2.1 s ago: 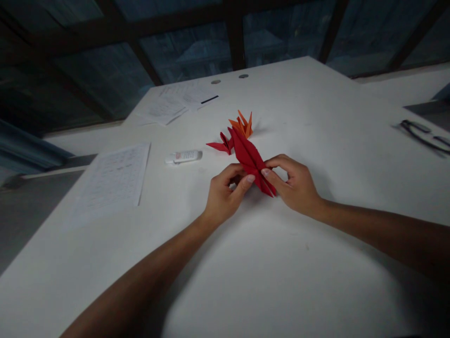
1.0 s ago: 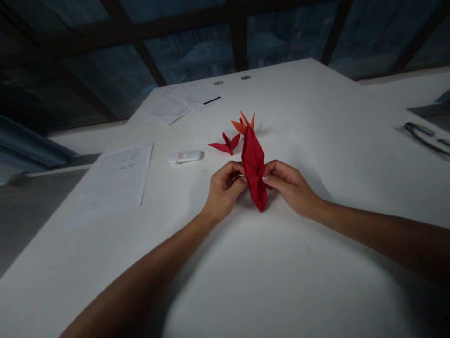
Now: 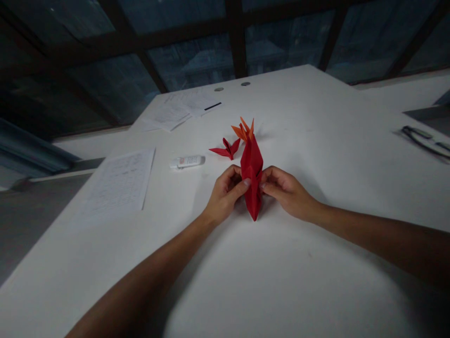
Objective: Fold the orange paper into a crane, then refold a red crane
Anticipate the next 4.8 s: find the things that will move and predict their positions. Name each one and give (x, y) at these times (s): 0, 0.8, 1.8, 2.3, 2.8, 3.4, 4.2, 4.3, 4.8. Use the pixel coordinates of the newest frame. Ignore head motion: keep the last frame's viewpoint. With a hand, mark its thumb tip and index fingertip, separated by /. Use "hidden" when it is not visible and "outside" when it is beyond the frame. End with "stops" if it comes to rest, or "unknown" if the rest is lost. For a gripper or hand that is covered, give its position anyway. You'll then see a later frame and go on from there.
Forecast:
red paper crane: (252, 176) (252, 178) (255, 182) (257, 184) (256, 188) stops
left hand: (251, 183)/(247, 180) (253, 187)/(248, 183) (255, 180)/(245, 171) (252, 181)/(242, 155) (251, 177)/(242, 178) (253, 179)/(245, 169) (250, 179)/(247, 173) (250, 178)/(247, 173) (248, 177)/(244, 154)
right hand: (259, 185)/(264, 185) (259, 188)/(263, 186) (261, 182)/(265, 176) (262, 177)/(261, 165) (261, 181)/(261, 168) (261, 179)/(261, 167) (260, 185)/(258, 171) stops

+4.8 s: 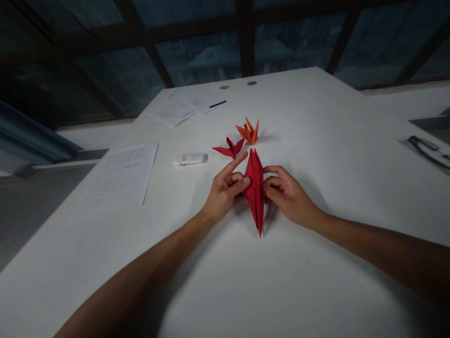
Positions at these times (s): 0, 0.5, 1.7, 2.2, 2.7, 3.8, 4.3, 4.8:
red paper crane: (255, 189) (255, 188) (256, 187) (261, 181) (260, 180) (256, 185) (254, 180) (257, 180)
left hand: (250, 179)/(247, 155) (249, 177)/(246, 162) (253, 182)/(249, 164) (260, 188)/(251, 164) (261, 191)/(253, 165) (256, 181)/(245, 158) (251, 198)/(256, 167) (256, 182)/(254, 173)
right hand: (262, 187)/(260, 175) (261, 185)/(261, 173) (260, 187)/(269, 190) (266, 181)/(271, 185) (264, 183)/(269, 184) (263, 184)/(268, 177) (267, 186)/(258, 175) (265, 183)/(259, 176)

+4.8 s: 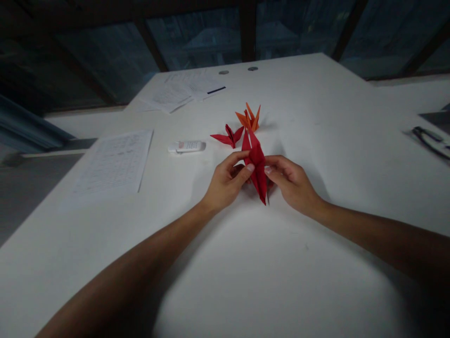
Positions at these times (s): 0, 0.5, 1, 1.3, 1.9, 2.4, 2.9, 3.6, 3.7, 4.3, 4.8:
red paper crane: (257, 167) (256, 172) (256, 166) (256, 163) (256, 155) (259, 157) (266, 163) (268, 173) (262, 170) (258, 158) (273, 178)
left hand: (256, 169)/(254, 160) (257, 170)/(247, 141) (257, 173)/(251, 160) (260, 177)/(257, 160) (259, 177)/(258, 158) (259, 170)/(249, 163) (261, 176)/(259, 172) (259, 186)/(262, 182) (258, 184)/(260, 180) (256, 177)/(252, 174) (260, 189)/(266, 180)
right hand: (265, 170)/(259, 164) (261, 171)/(263, 160) (262, 176)/(257, 161) (266, 173)/(261, 164) (265, 170)/(265, 168) (264, 166)/(268, 163) (267, 165)/(267, 159) (267, 172)/(266, 163) (266, 170)/(265, 163) (263, 170)/(265, 167) (267, 174)/(269, 166)

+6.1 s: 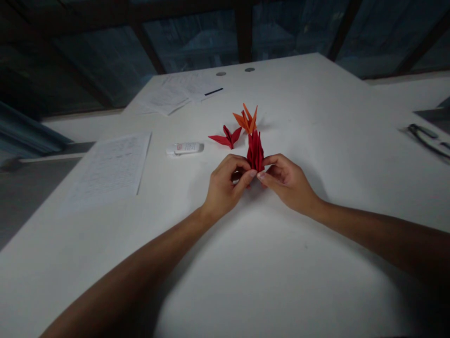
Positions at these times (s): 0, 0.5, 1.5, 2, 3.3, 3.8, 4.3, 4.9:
red paper crane: (256, 155) (256, 155) (255, 155) (256, 158) (250, 173) (252, 173) (253, 175) (255, 178)
left hand: (256, 174)/(250, 173) (255, 172)/(249, 172) (256, 172)/(248, 170) (254, 173)/(244, 160) (249, 163)/(243, 168) (246, 162)/(245, 167) (248, 166)/(243, 163) (249, 173)/(251, 159)

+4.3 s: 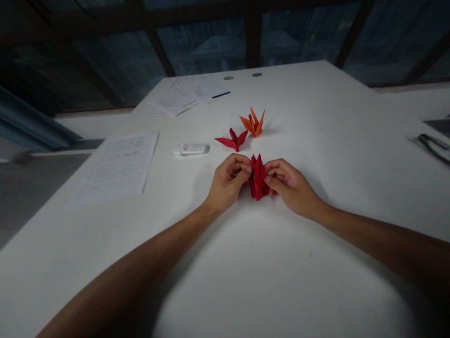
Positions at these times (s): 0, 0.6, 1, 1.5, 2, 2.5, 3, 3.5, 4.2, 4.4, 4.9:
left hand: (254, 169)/(249, 166) (254, 176)/(257, 163) (257, 175)/(255, 165) (258, 177)/(255, 166) (258, 176)/(254, 170) (257, 171)/(252, 171) (255, 168)/(250, 166) (255, 167)/(250, 165) (259, 172)/(251, 151) (259, 171)/(251, 154) (253, 172)/(250, 157)
right hand: (264, 179)/(264, 173) (265, 180)/(263, 172) (265, 181)/(264, 173) (267, 183)/(264, 174) (267, 184)/(263, 174) (268, 183)/(263, 174) (267, 185)/(263, 174) (266, 182)/(262, 173) (267, 174)/(268, 164) (267, 173)/(267, 165) (262, 179)/(264, 168)

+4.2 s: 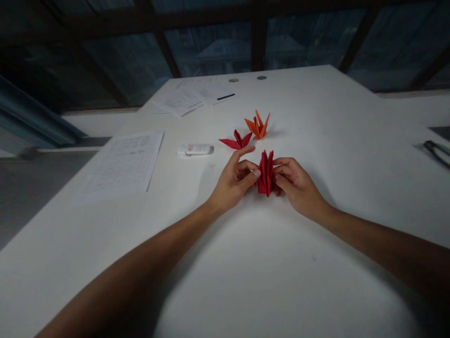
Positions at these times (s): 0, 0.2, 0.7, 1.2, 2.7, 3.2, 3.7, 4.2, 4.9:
red paper crane: (266, 175) (265, 176) (263, 175) (266, 170) (258, 161) (260, 166) (267, 181) (265, 181) (254, 162)
left hand: (264, 173)/(256, 152) (264, 172)/(256, 156) (257, 173)/(254, 159) (264, 173)/(256, 178) (248, 163)/(247, 167) (253, 167)/(251, 168) (261, 177)/(261, 179) (267, 185)/(260, 183) (238, 159)/(236, 164)
right hand: (272, 176)/(272, 166) (271, 175)/(271, 167) (266, 181)/(268, 170) (269, 176)/(275, 168) (284, 161)/(286, 161) (281, 167)/(276, 168) (274, 171)/(277, 176) (272, 178)/(276, 182) (282, 160)/(286, 168)

